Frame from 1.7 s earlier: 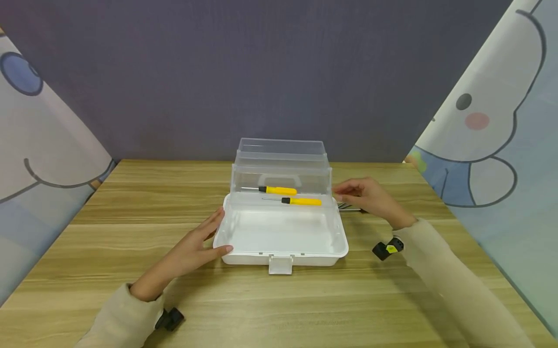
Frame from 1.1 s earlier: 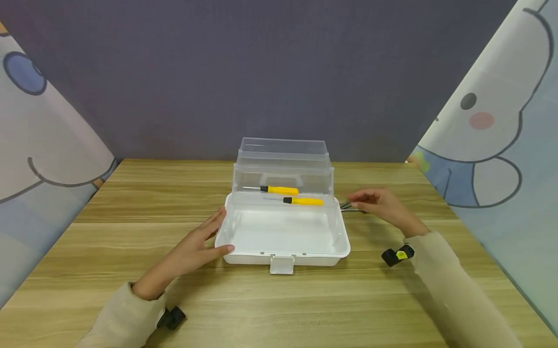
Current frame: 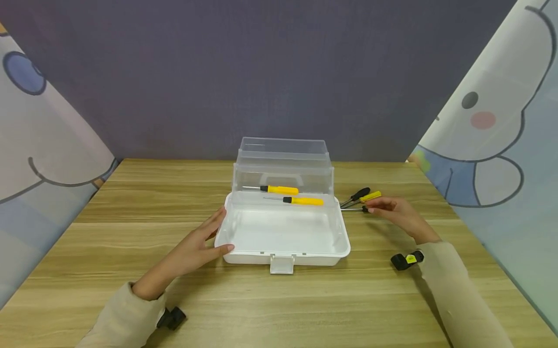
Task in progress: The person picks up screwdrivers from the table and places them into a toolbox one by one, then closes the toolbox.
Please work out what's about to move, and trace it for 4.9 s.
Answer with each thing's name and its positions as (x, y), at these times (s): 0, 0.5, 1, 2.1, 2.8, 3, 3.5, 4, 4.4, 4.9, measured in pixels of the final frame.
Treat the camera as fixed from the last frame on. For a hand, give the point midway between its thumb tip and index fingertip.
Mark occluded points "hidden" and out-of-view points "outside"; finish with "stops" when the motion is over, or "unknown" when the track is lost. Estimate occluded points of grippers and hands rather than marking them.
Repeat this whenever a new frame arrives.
right hand: (371, 209) (374, 209) (376, 210) (380, 207) (378, 206) (376, 208) (378, 211) (377, 212) (376, 214) (382, 216)

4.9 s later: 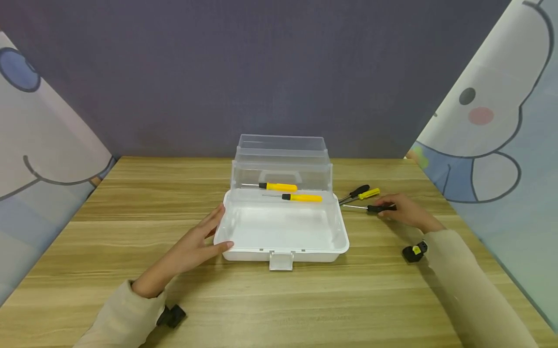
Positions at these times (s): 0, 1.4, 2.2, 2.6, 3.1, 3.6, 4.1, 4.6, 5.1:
large black-handled screwdriver: (371, 208) (375, 199) (369, 197) (367, 194) (362, 193) (349, 191) (334, 186) (321, 188) (312, 186)
right hand: (380, 213) (384, 204) (378, 201) (376, 198) (370, 197) (358, 195) (344, 190) (330, 190) (321, 189)

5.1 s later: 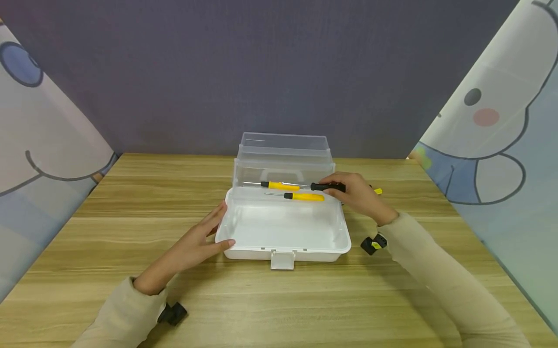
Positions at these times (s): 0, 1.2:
large black-handled screwdriver: (315, 186) (303, 184)
right hand: (324, 189) (311, 186)

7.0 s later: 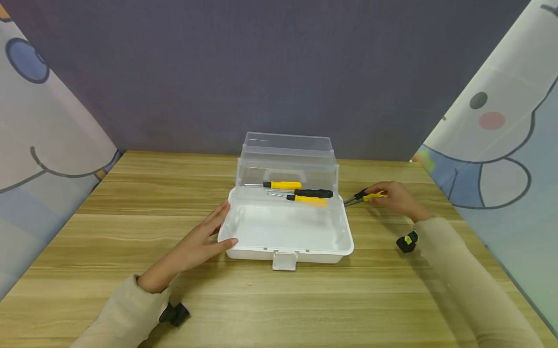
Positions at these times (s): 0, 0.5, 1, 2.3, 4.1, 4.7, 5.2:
screwdriver with all-yellow handle: (365, 198) (366, 198) (365, 200) (371, 202) (381, 181) (377, 180) (371, 182)
right hand: (372, 197) (377, 196) (376, 202) (381, 207) (395, 185) (390, 184) (383, 186)

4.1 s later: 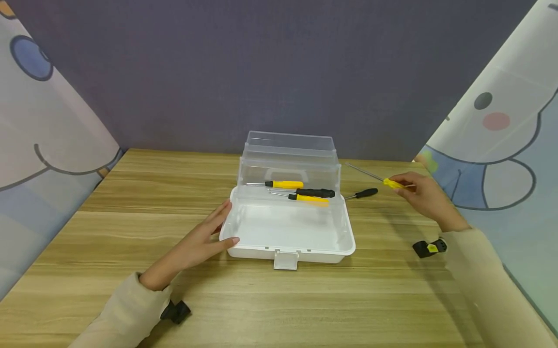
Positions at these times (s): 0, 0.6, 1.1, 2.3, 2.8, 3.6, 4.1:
screwdriver with all-yellow handle: (384, 181) (379, 180) (373, 181) (342, 181) (330, 182) (321, 180) (318, 179)
right hand: (398, 186) (392, 184) (386, 186) (357, 185) (346, 186) (335, 184) (331, 183)

